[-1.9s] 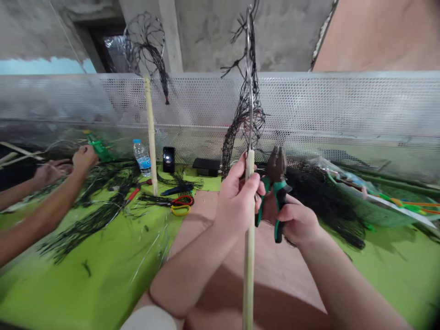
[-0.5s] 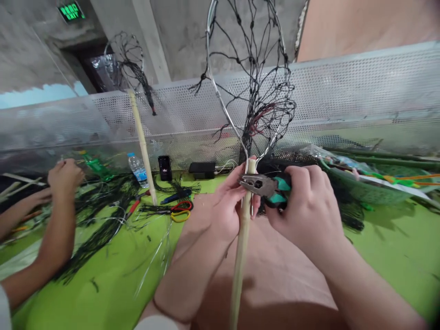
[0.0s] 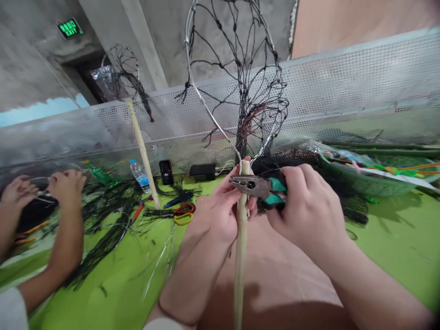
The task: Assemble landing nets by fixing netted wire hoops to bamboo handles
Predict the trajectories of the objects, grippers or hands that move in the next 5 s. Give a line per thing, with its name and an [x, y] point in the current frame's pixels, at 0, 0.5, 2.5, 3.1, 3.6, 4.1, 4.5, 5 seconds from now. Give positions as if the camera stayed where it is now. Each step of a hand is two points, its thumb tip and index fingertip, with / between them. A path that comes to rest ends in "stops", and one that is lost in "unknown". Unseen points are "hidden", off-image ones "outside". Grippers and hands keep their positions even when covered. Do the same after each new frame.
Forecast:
green and black pliers: [263, 189] [266, 186] [266, 188] [266, 188] [257, 183] [256, 179] [254, 177] [252, 179]
left hand: [241, 186]/[241, 159] [250, 185]/[245, 156] [253, 188]/[242, 157] [250, 187]/[240, 158] [242, 179]/[243, 163] unknown
right hand: [274, 198]/[276, 182] [263, 206]/[260, 192] [247, 204]/[244, 182] [249, 201]/[247, 190] [255, 196]/[256, 184] [257, 191]/[262, 184] [254, 190]/[254, 184] [249, 193]/[247, 189]

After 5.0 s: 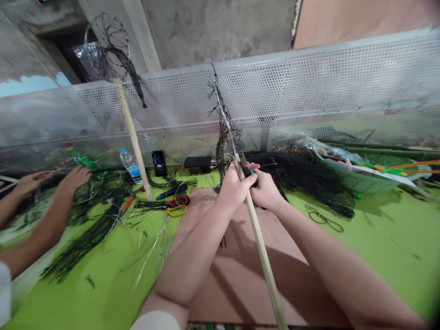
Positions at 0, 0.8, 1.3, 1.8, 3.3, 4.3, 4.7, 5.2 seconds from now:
landing net with wire hoop and bamboo handle: [237, 160] [255, 181] [256, 183] [256, 181] [254, 182] [261, 182] stops
green and black pliers: [249, 172] [265, 195] [266, 194] [265, 191] [265, 192] [271, 194] stops
left hand: [260, 175]/[250, 165] [268, 190]/[263, 186] [270, 192]/[265, 189] [268, 191]/[263, 188] [265, 187]/[259, 185] [272, 191]/[268, 186] stops
right hand: [245, 186]/[243, 182] [255, 203]/[251, 188] [253, 212]/[255, 201] [253, 208]/[255, 206] [258, 205]/[263, 203] [259, 210]/[263, 198] [257, 210]/[258, 200] [257, 205]/[258, 199]

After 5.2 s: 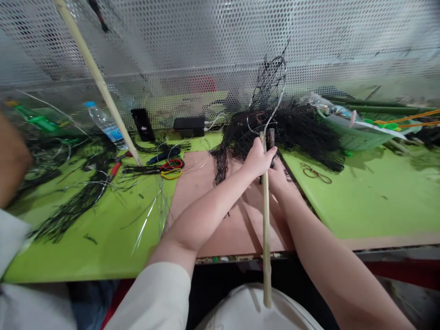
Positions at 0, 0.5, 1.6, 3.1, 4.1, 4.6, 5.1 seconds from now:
landing net with wire hoop and bamboo handle: [263, 139] [267, 139] [359, 64] [322, 140] [236, 161] [272, 156] [273, 203]
green and black pliers: [272, 151] [273, 154] [352, 176] [321, 195] [293, 190] outside [429, 245]
left hand: [275, 147]/[269, 144] [277, 152]/[279, 139] [386, 109]/[393, 20] [356, 179]/[355, 115] [250, 173]/[244, 169] [268, 173]/[269, 163] [272, 215]/[272, 197]
right hand: [256, 163]/[256, 158] [258, 161]/[259, 155] [301, 175]/[322, 189] [298, 216]/[293, 196] [285, 203]/[286, 193] [403, 211]/[412, 198] [382, 247]/[370, 238]

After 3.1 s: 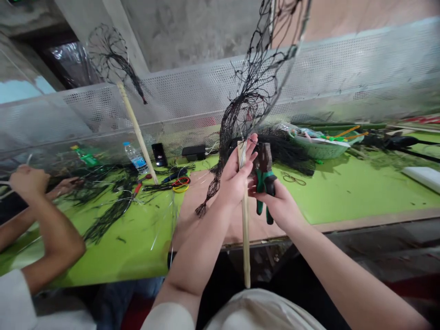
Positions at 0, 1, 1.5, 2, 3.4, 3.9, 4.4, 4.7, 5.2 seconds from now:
landing net with wire hoop and bamboo handle: [242, 148] [223, 168] [244, 163] [259, 202] [250, 207] [251, 207] [253, 207] stops
green and black pliers: [265, 179] [265, 186] [349, 180] [349, 209] [274, 207] [275, 206] [276, 207] [277, 206] [269, 191]
left hand: [253, 160]/[253, 139] [232, 175]/[229, 173] [243, 174]/[244, 168] [259, 212]/[258, 198] [255, 208]/[254, 212] [254, 212]/[258, 209] stops
right hand: [254, 192]/[253, 182] [261, 195]/[263, 190] [327, 189]/[334, 181] [325, 217]/[323, 215] [277, 215]/[271, 203] [277, 214]/[271, 203] [279, 215]/[271, 203] [282, 214]/[272, 204] [270, 202]/[267, 192]

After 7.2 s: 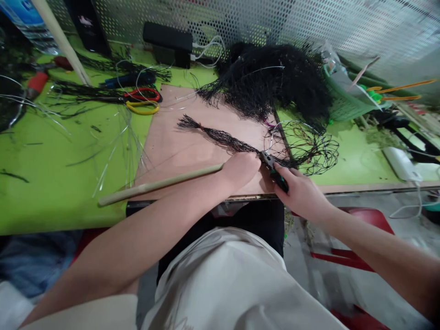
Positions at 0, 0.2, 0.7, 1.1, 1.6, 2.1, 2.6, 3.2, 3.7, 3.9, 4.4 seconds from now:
green and black pliers: [274, 171] [278, 170] [281, 165] [280, 170] [281, 167] [281, 169] [295, 160] [283, 165] [276, 171] [281, 170] [285, 184]
right hand: [276, 182]/[273, 164] [276, 179]/[273, 164] [279, 176]/[277, 158] [278, 180]/[276, 163] [279, 177]/[276, 160] [282, 180]/[277, 161] [289, 175]/[290, 154] [276, 180]/[277, 160] [273, 182]/[273, 164] [276, 180]/[276, 165] [283, 203]/[289, 171]

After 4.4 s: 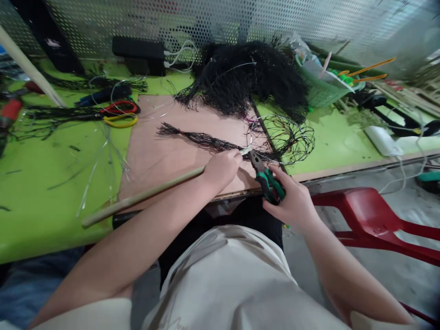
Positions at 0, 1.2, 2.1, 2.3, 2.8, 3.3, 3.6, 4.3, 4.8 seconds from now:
green and black pliers: [265, 178] [259, 168] [262, 164] [264, 163] [265, 162] [265, 162] [264, 165] [264, 167] [267, 168]
right hand: [266, 196]/[269, 165] [265, 187]/[260, 158] [270, 185]/[269, 175] [270, 182]/[272, 177] [277, 184]/[273, 175] [278, 186]/[270, 176] [277, 189]/[268, 180] [273, 188]/[272, 182] [281, 192]/[275, 182]

